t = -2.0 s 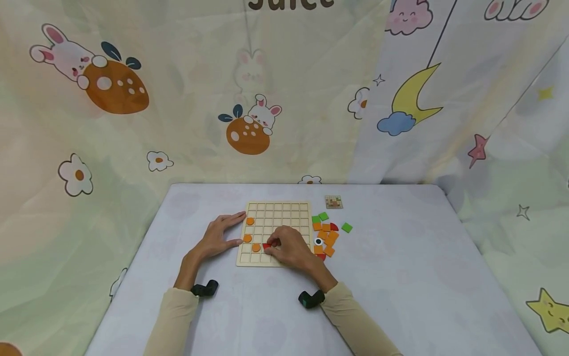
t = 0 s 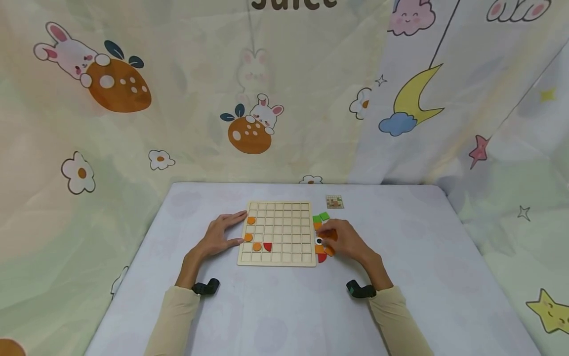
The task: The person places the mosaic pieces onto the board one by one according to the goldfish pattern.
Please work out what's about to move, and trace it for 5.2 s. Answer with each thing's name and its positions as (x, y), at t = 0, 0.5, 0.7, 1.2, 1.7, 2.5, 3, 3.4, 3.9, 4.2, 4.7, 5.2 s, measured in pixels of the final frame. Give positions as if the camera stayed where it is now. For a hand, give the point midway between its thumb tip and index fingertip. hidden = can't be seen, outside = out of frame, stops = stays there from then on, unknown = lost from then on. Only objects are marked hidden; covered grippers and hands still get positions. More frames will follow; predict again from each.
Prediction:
black and white eye mosaic piece: (319, 240) (319, 241) (319, 241) (319, 241) (318, 236) (306, 236) (294, 235) (284, 236) (273, 235) (269, 237) stops
right hand: (322, 240) (321, 242) (321, 242) (321, 244) (320, 240) (307, 240) (296, 239) (286, 240) (274, 238) (270, 238) stops

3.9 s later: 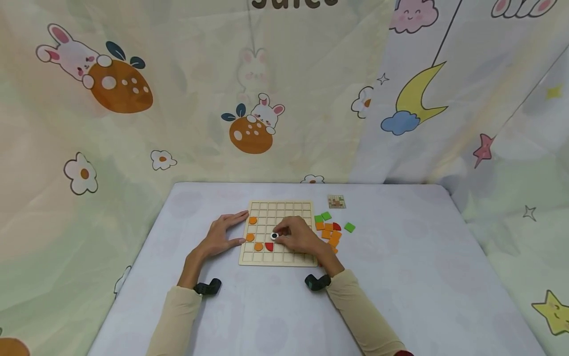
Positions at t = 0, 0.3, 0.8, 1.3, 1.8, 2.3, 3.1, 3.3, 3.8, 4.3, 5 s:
right hand: (275, 238) (272, 238) (271, 238) (271, 238) (280, 235) (302, 232) (339, 235) (340, 237) (345, 240) stops

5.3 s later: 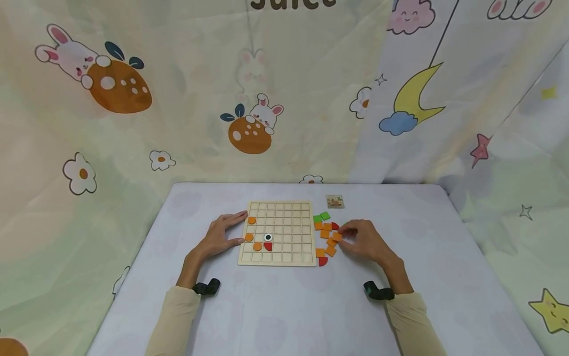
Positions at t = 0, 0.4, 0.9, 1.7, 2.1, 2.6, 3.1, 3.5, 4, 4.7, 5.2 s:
orange square mosaic piece: (337, 237) (328, 237) (319, 235) (301, 232) (291, 229) (282, 229) (276, 228) (271, 228) stops
right hand: (341, 240) (332, 240) (322, 239) (304, 234) (293, 231) (285, 229) (278, 229) (274, 230) (273, 229) (271, 230) (275, 227)

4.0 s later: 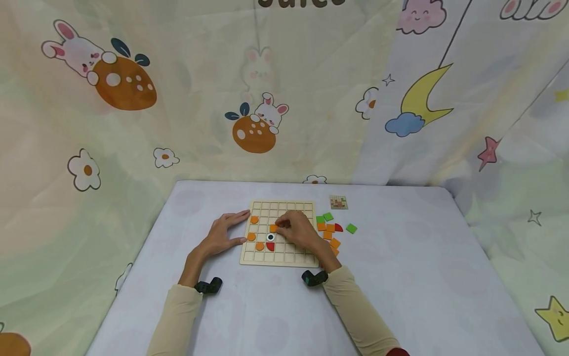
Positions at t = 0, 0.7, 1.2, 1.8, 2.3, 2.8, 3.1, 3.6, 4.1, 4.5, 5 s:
red quarter-circle mosaic piece: (338, 227) (338, 227) (338, 227) (338, 227) (338, 227) (338, 227) (338, 227) (338, 227) (340, 225) (337, 222) (326, 220)
right hand: (276, 229) (274, 230) (278, 227) (295, 226) (312, 224) (329, 223) (338, 224) (338, 228) (338, 227) (336, 225) (324, 222)

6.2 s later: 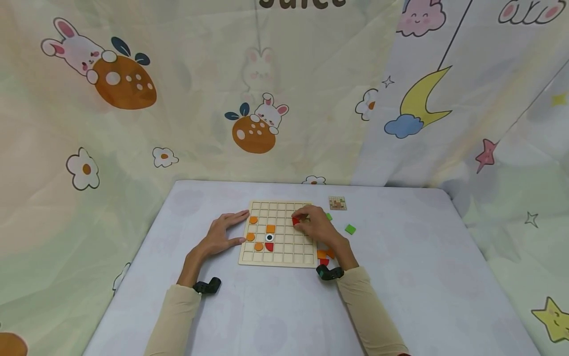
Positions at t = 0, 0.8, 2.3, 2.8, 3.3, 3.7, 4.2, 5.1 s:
red quarter-circle mosaic piece: (297, 220) (288, 219) (275, 218) (272, 219) stops
right hand: (295, 223) (286, 222) (277, 219) (275, 220) (274, 220) (273, 221) (272, 221) (306, 220)

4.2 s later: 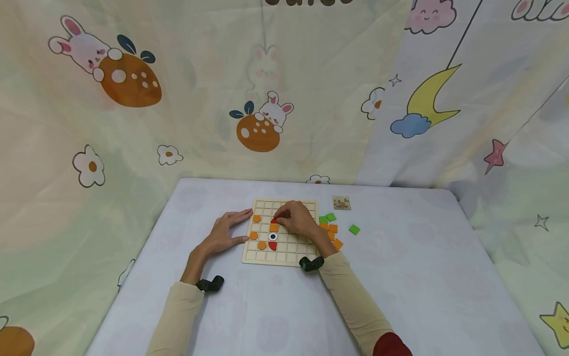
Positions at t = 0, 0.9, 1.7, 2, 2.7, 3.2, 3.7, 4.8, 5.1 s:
orange square mosaic piece: (338, 243) (338, 243) (338, 243) (339, 244) (342, 246) (341, 239) (329, 238) (294, 244) (289, 245)
right hand: (276, 220) (310, 219) (340, 244) (343, 246) (346, 247) (343, 242) (331, 242) (298, 248) (291, 248)

